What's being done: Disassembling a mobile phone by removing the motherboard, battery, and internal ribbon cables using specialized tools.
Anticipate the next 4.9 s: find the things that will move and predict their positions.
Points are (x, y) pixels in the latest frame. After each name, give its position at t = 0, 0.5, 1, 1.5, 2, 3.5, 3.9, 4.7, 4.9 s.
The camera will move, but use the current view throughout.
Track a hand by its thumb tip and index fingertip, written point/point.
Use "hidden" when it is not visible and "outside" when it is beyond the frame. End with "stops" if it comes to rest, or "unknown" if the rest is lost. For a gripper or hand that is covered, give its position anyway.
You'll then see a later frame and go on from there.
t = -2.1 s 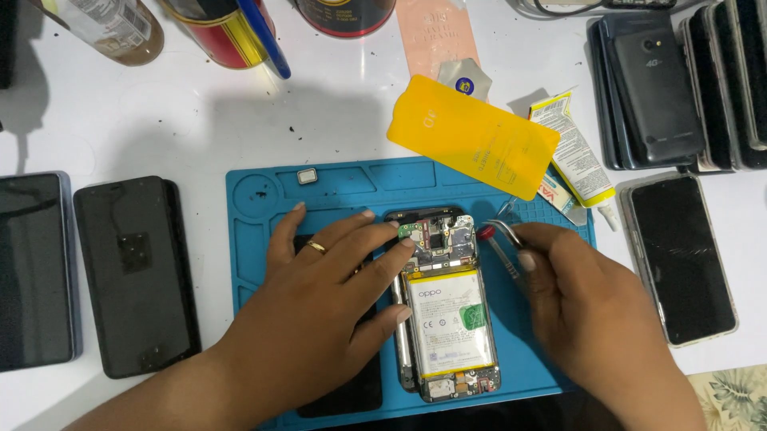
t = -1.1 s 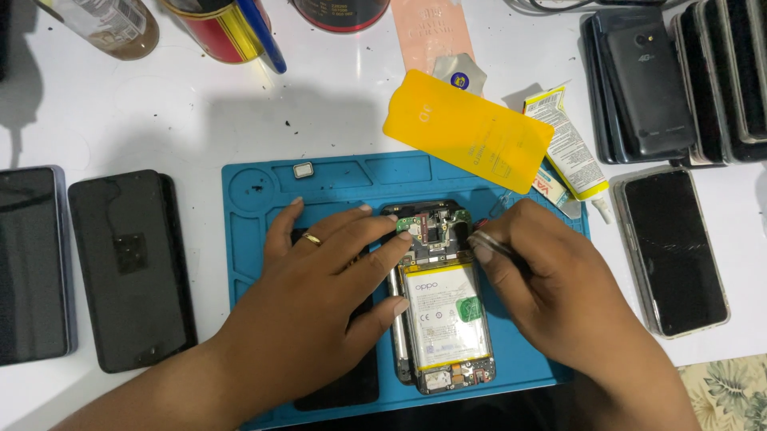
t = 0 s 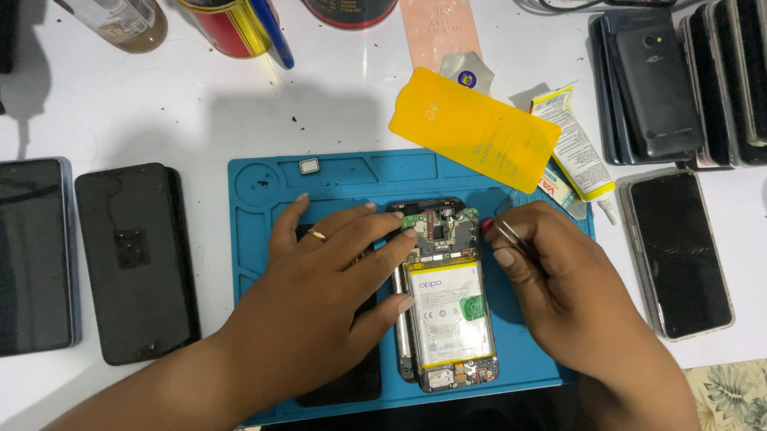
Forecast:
curved metal tweezers: (518, 242) (512, 225) (564, 267) (585, 308) (594, 287) (497, 233) (483, 224) stops
green phone motherboard: (442, 233) (445, 231) (455, 260) (338, 276) (324, 256) (365, 356) hidden hidden hidden
left hand: (403, 303)/(413, 242) (404, 307)/(418, 245) (404, 331)/(406, 277) (316, 255)/(353, 226) (296, 244)/(325, 189) (382, 322)/(391, 265) (400, 333)/(419, 258) stops
right hand: (502, 249)/(499, 256) (492, 232)/(487, 223) (524, 265)/(521, 269) (551, 303)/(553, 298) (560, 283)/(557, 286) (508, 253)/(497, 210) (501, 242)/(488, 224) (495, 241)/(489, 218) (495, 239)/(489, 219)

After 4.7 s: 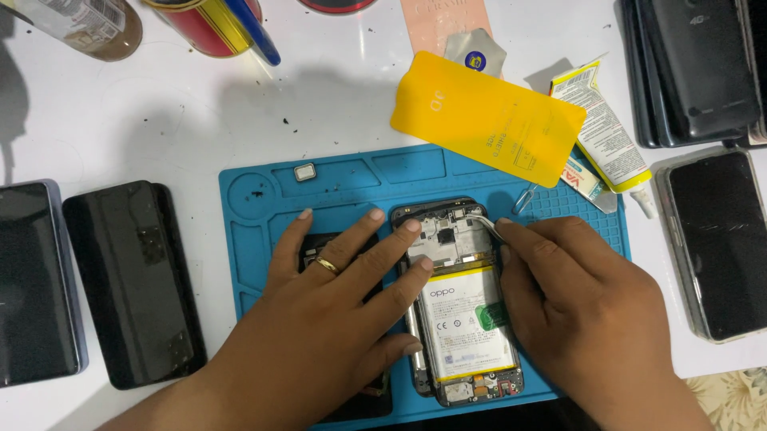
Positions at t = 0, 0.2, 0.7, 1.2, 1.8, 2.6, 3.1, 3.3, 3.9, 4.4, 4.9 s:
curved metal tweezers: (491, 227) (491, 228) (487, 224) (487, 223) (482, 218) (481, 224) (481, 228) (481, 236) (481, 246) stops
right hand: (509, 248)/(502, 222) (510, 245)/(502, 223) (507, 249)/(500, 222) (507, 246)/(499, 219) (498, 249)/(490, 218) (499, 246)/(492, 230) (508, 260)/(487, 236) (505, 264)/(484, 245) (502, 289)/(483, 265) (499, 291)/(486, 269) (501, 287)/(489, 275)

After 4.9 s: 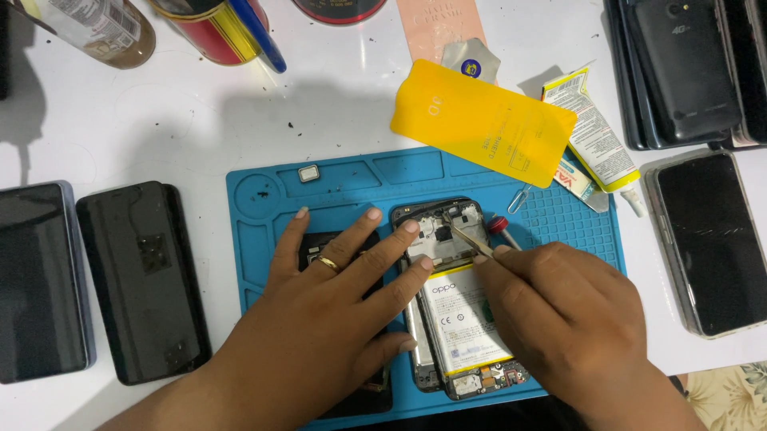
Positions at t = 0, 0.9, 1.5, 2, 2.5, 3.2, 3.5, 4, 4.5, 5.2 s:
curved metal tweezers: (477, 244) (488, 254) (482, 236) (503, 237) (503, 239) (480, 237) (472, 247) (489, 263) (482, 347) (551, 253)
opened phone chassis with ribbon cables: (464, 299) (464, 300) (463, 299) (462, 299) (462, 300) (461, 300) (462, 300) (459, 302) (449, 305) (449, 305)
left hand: (407, 344)/(426, 269) (405, 340)/(426, 270) (402, 338)/(425, 267) (401, 339)/(423, 267) (401, 338)/(423, 266) (400, 340)/(423, 268) (400, 340)/(423, 268) (402, 337)/(423, 270) (378, 320)/(387, 324) (284, 285)/(317, 265)
right hand: (494, 280)/(482, 270) (491, 287)/(491, 280) (502, 253)/(495, 261) (510, 240)/(504, 246) (510, 239)/(509, 252) (500, 249)/(493, 253) (497, 260)/(488, 259) (503, 269)/(508, 273) (494, 376)/(505, 335) (570, 268)/(585, 292)

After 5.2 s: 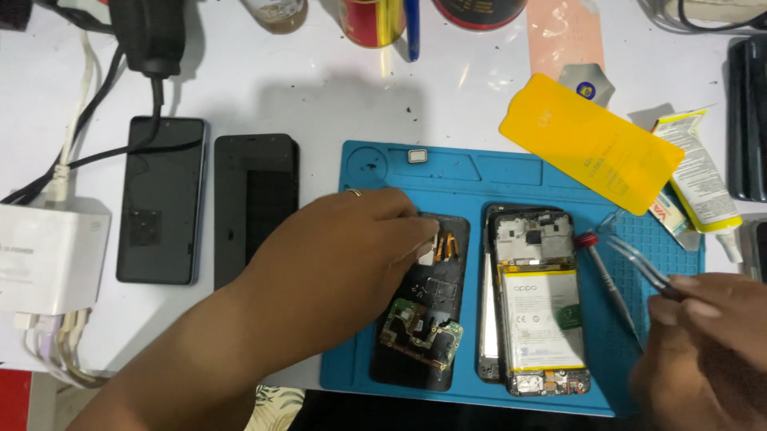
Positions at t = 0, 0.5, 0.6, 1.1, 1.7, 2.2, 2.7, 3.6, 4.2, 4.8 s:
curved metal tweezers: (653, 274) (760, 250) outside (607, 270) (576, 259) (689, 271) (578, 330) (645, 332) (689, 214) (510, 291)
opened phone chassis with ribbon cables: (539, 302) (539, 302) (539, 302) (544, 303) (545, 301) (548, 305) (538, 306) (551, 341) (490, 299) (474, 293)
Oppo battery with green pull tab: (543, 320) (543, 320) (543, 320) (543, 320) (543, 320) (543, 320) (543, 320) (543, 320) (543, 320) (478, 258)
left hand: (402, 248)/(427, 238) (399, 272)/(385, 291) (403, 269)/(383, 282) (484, 300)/(485, 255) (475, 311)/(498, 262) (474, 330)/(505, 285) (481, 336)/(502, 300) (463, 240)/(477, 207) (488, 286)/(532, 261) (449, 230)/(541, 254)
right hand: (671, 291)/(686, 316) (762, 295)/(755, 265) outside/(763, 267) (584, 264)/(582, 222) (576, 264)/(562, 222) (661, 275)/(652, 237) (549, 328)/(595, 301) (600, 381)/(557, 312) (590, 226)/(621, 209) (470, 288)/(484, 312)

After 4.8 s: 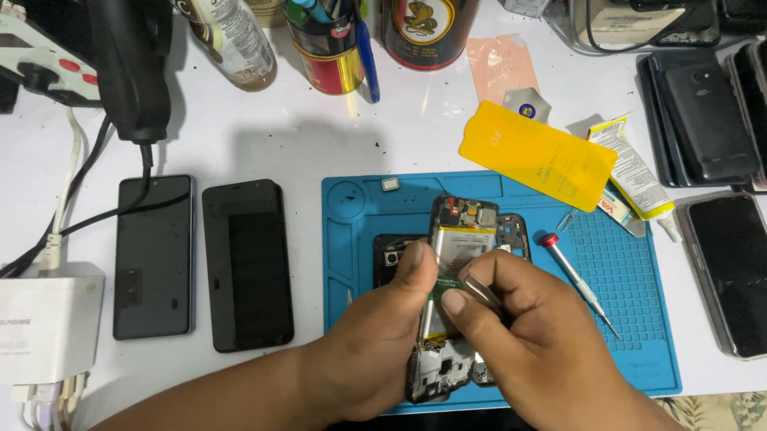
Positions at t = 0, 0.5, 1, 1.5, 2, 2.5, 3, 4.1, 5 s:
curved metal tweezers: (485, 293) (474, 297) (576, 299) (507, 287) (614, 284) (680, 283) (561, 335) (571, 364) (586, 288)
opened phone chassis with ribbon cables: (453, 299) (447, 303) (440, 292) (444, 305) (426, 279) (345, 211) (352, 217) (405, 239) (448, 297)
Oppo battery with green pull tab: (458, 269) (455, 274) (490, 290) (471, 278) (519, 287) (566, 263) (504, 293) (510, 295) (512, 303)
left hand: (421, 246)/(506, 256) (419, 249)/(476, 246) (399, 232)/(413, 235) (474, 287)/(493, 260) (448, 263)/(456, 227) (306, 176)/(363, 152) (314, 180)/(371, 161) (368, 195)/(433, 187) (399, 214)/(481, 223)
right hand: (451, 297)/(466, 316) (452, 300)/(468, 320) (545, 307)/(551, 316) (458, 312)/(481, 234) (538, 290)/(538, 255) (606, 272)/(611, 254) (525, 327)/(516, 306) (530, 361)/(522, 299) (560, 288)/(573, 259)

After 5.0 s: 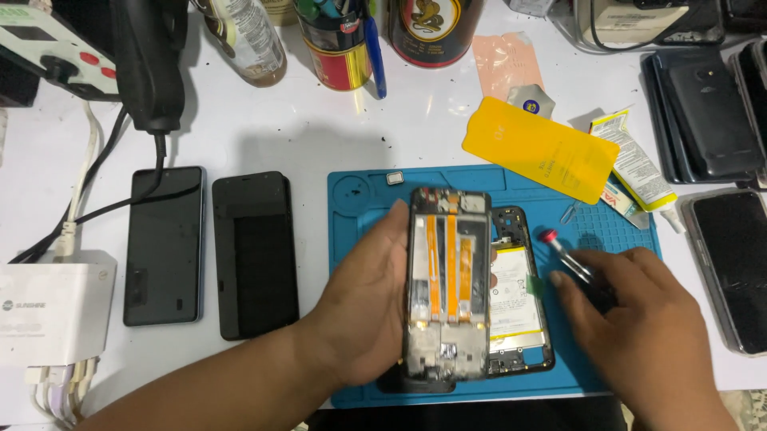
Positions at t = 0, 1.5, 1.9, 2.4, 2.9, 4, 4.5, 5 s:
curved metal tweezers: (585, 273) (582, 210) stops
opened phone chassis with ribbon cables: (449, 284) (499, 324) (513, 317) (514, 314) (515, 313) (514, 307) stops
red-capped precision screwdriver: (563, 254) (563, 254) (563, 254) (552, 244) (655, 205) (562, 211) (539, 202) (544, 202)
left hand: (402, 201)/(482, 212) (477, 305)/(487, 262) (488, 327)/(487, 311) (482, 343)/(487, 304) (489, 398)/(507, 319) (485, 357)/(505, 320) (486, 368)/(505, 319) (489, 349)/(504, 312)
right hand: (561, 280)/(574, 252) (524, 318)/(527, 255) (534, 311)/(541, 261) (561, 269)/(571, 249) (623, 217)/(610, 207) (541, 253)/(570, 201) (550, 247)/(545, 199) (553, 244)/(560, 186)

